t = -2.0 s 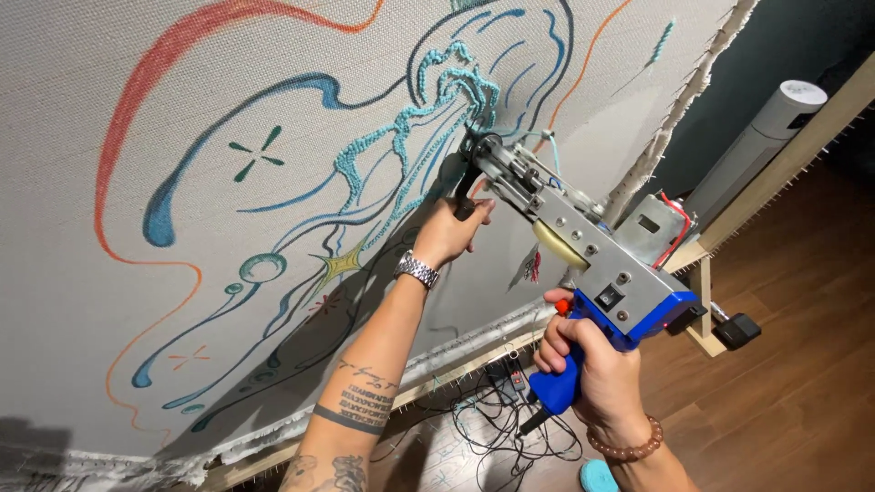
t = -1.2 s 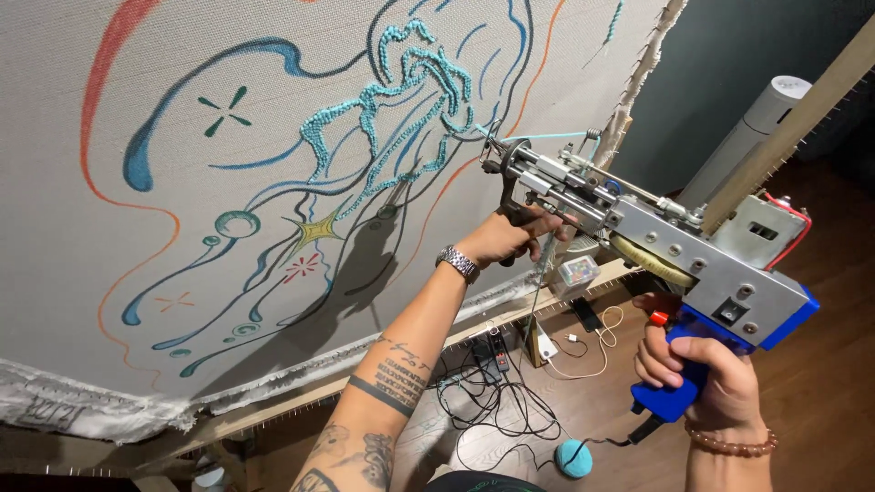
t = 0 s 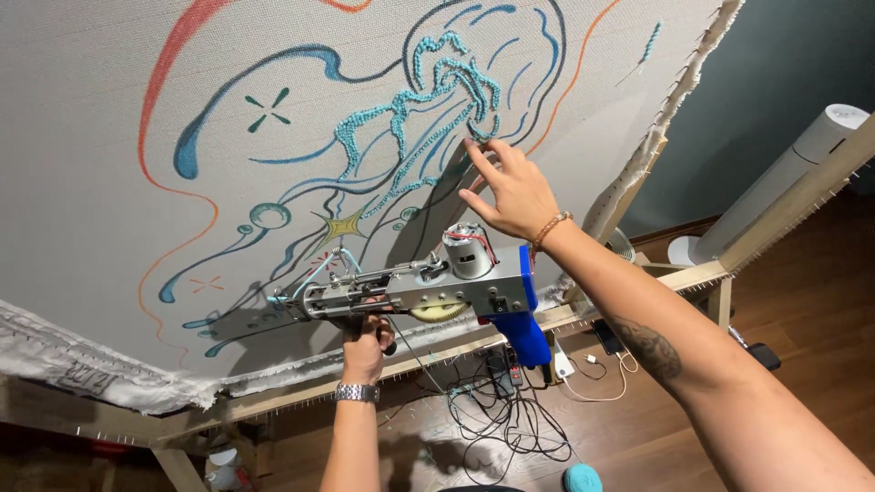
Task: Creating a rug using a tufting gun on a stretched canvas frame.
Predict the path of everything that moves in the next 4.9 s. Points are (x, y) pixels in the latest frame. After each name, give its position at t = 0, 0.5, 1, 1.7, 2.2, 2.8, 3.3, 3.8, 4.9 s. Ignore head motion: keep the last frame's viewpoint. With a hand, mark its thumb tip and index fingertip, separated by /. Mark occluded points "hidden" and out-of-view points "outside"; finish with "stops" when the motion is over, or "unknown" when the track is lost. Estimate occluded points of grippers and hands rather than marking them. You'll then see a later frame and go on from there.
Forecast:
silver and blue tufting gun: (435, 291) (437, 294) (443, 300) (452, 305) (447, 301) (451, 305) (452, 302) (481, 278) (606, 298)
left hand: (374, 312)/(377, 323) (370, 305)/(372, 309) (377, 297)/(378, 303) (380, 300)/(379, 298) (378, 302)/(378, 300) (383, 299)/(384, 297) (387, 299)/(389, 297) (411, 301)/(412, 312) (506, 321)/(517, 326)
right hand: (462, 192)/(464, 140) (461, 194)/(463, 152) (486, 151)/(483, 144) (478, 142)/(483, 135) (490, 160)/(492, 158) (480, 145)/(483, 145) (504, 168)/(506, 177) (574, 218)/(548, 242) (687, 338)/(667, 338)

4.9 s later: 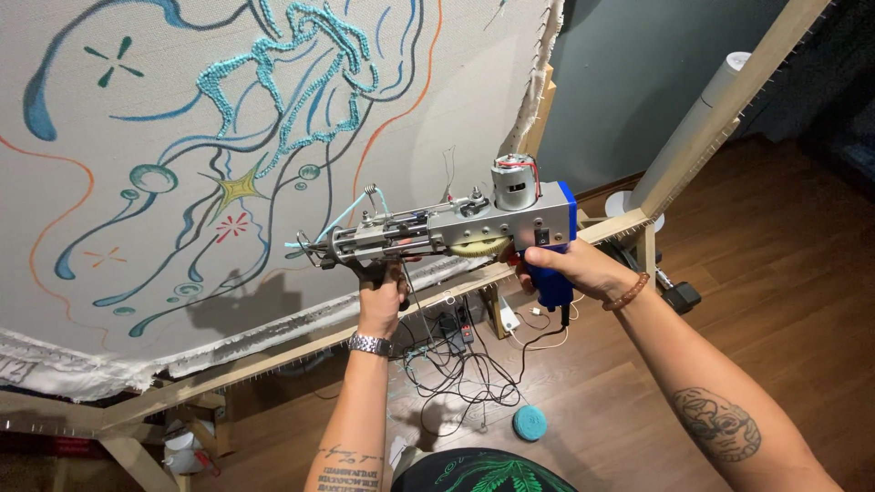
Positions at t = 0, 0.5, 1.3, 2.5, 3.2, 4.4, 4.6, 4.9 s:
silver and blue tufting gun: (472, 230) (506, 222) (530, 226) (582, 265) (550, 258) (556, 250) (556, 250) (562, 252)
left hand: (393, 264)/(401, 266) (426, 264)/(429, 270) (450, 259)/(427, 249) (443, 241)/(448, 218) (477, 280)/(469, 273) (457, 270)/(460, 260) (471, 276)/(454, 257) (474, 287)/(486, 276)
right hand: (530, 253)/(522, 259) (561, 238)/(549, 246) (591, 250)/(557, 262) (639, 309)/(608, 282) (592, 301)/(590, 288) (596, 297)/(581, 274) (591, 297)/(578, 279) (599, 297)/(587, 279)

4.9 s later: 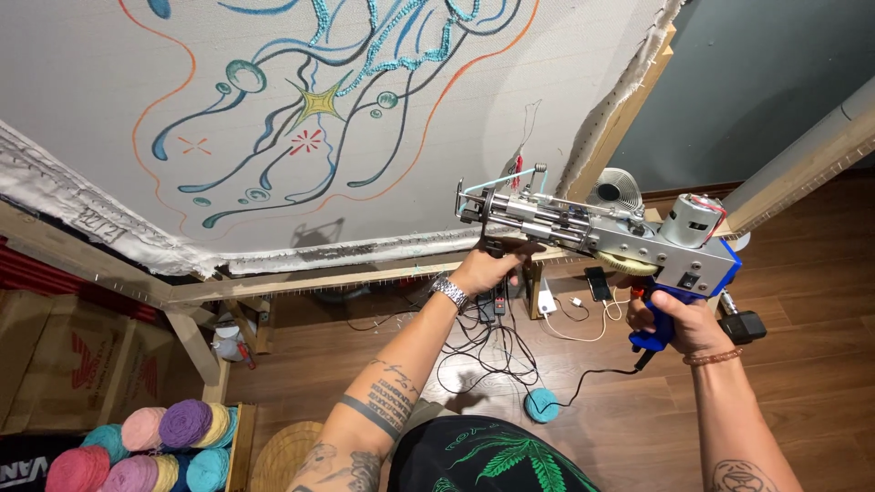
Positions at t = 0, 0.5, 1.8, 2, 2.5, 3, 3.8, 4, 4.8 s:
silver and blue tufting gun: (626, 243) (629, 244) (631, 238) (631, 238) (631, 237) (617, 225) (587, 216) (591, 217) (598, 154)
left hand: (522, 259)/(537, 251) (530, 259)/(524, 274) (527, 249)/(540, 247) (528, 247)/(534, 254) (526, 257)/(531, 261) (519, 229)/(512, 252) (493, 218)/(510, 223) (499, 220)/(513, 225) (526, 138)/(522, 137)
right hand: (655, 298)/(646, 278) (659, 297)/(651, 276) (659, 291)/(633, 284) (668, 291)/(638, 277) (670, 290)/(650, 274) (641, 287)/(630, 282) (639, 281)/(627, 253) (622, 281)/(620, 274) (607, 228)/(614, 214)

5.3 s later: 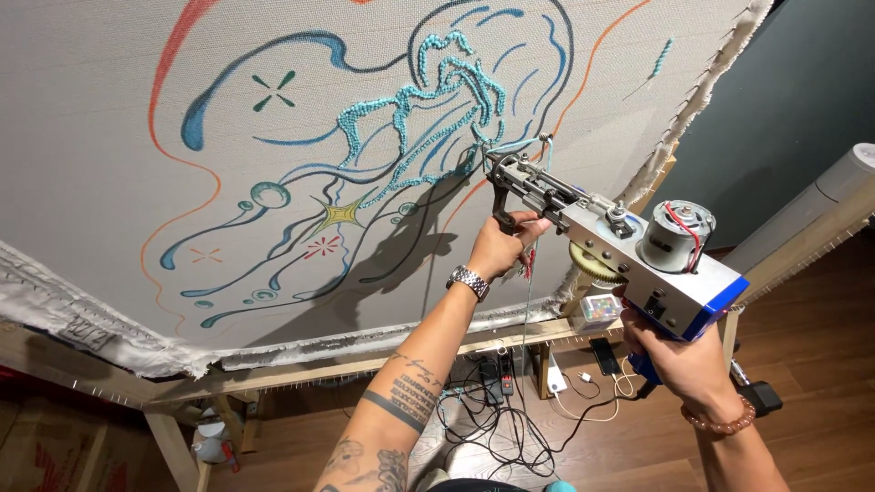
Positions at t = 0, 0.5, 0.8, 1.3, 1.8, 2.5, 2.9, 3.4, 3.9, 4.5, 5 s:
silver and blue tufting gun: (612, 249) (606, 243) (592, 236) (585, 251) (610, 260) (602, 245) (553, 225) (559, 229) (531, 237) (512, 245) (515, 247)
left hand: (544, 227)/(540, 225) (543, 224)/(536, 222) (532, 219)/(523, 209) (528, 232)/(520, 221) (546, 238)/(535, 229) (540, 232)/(529, 220) (506, 212)/(503, 198) (478, 197)/(459, 216) (461, 191)/(444, 201) (452, 185)/(445, 198) (445, 183)/(448, 194)
right hand: (630, 327)/(633, 293) (622, 321)/(628, 288) (598, 318)/(613, 295) (590, 330)/(612, 294) (619, 341)/(631, 306) (601, 322)/(627, 291) (582, 304)/(602, 308) (575, 306)/(584, 292) (557, 309)/(565, 269) (535, 318)/(546, 266) (544, 316)/(554, 268)

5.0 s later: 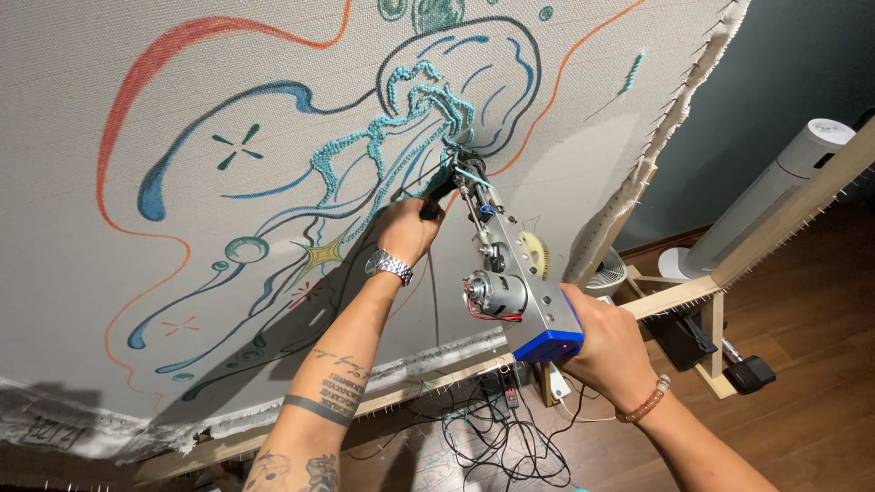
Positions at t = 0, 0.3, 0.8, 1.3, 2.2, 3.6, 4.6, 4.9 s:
silver and blue tufting gun: (511, 271) (508, 269) (507, 273) (510, 272) (515, 271) (519, 249) (535, 247) (540, 246)
left hand: (428, 210)/(433, 219) (427, 212)/(424, 215) (423, 220)/(422, 213) (429, 212)/(421, 207) (418, 205)/(410, 201) (411, 186)/(399, 177) (414, 167)/(391, 163) (416, 162)/(392, 154)
right hand: (552, 342)/(555, 289) (542, 336)/(551, 290) (543, 338)/(547, 292) (542, 344)/(549, 284) (539, 352)/(540, 293) (539, 342)/(551, 310) (542, 337)/(544, 322) (544, 338)/(546, 326)

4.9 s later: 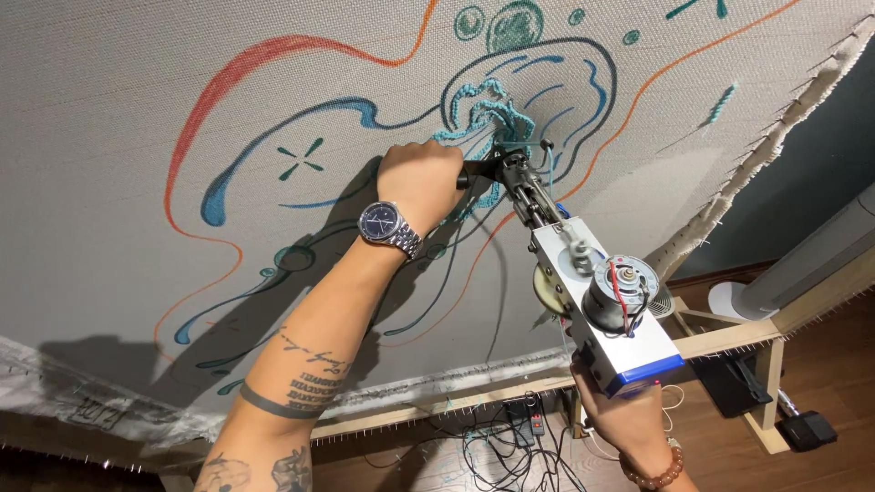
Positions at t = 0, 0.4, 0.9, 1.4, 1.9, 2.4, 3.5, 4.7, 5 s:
silver and blue tufting gun: (585, 276) (584, 275) (645, 278) (718, 301) (776, 331) (796, 349) (785, 374) (588, 417) (583, 449)
left hand: (464, 178)/(441, 169) (453, 174)/(440, 169) (505, 239)/(476, 251) (599, 284)/(599, 248) (635, 303)/(636, 294) (545, 235)/(546, 243) (574, 333)/(578, 325) (504, 418)/(512, 422) (478, 430)/(496, 442)
right hand: (580, 372)/(582, 359) (576, 374)/(581, 356) (653, 378)/(668, 343) (749, 411)/(748, 383) (798, 442)/(794, 432) (798, 461)/(796, 459) (811, 486)/(806, 441) outside/(673, 490) outside

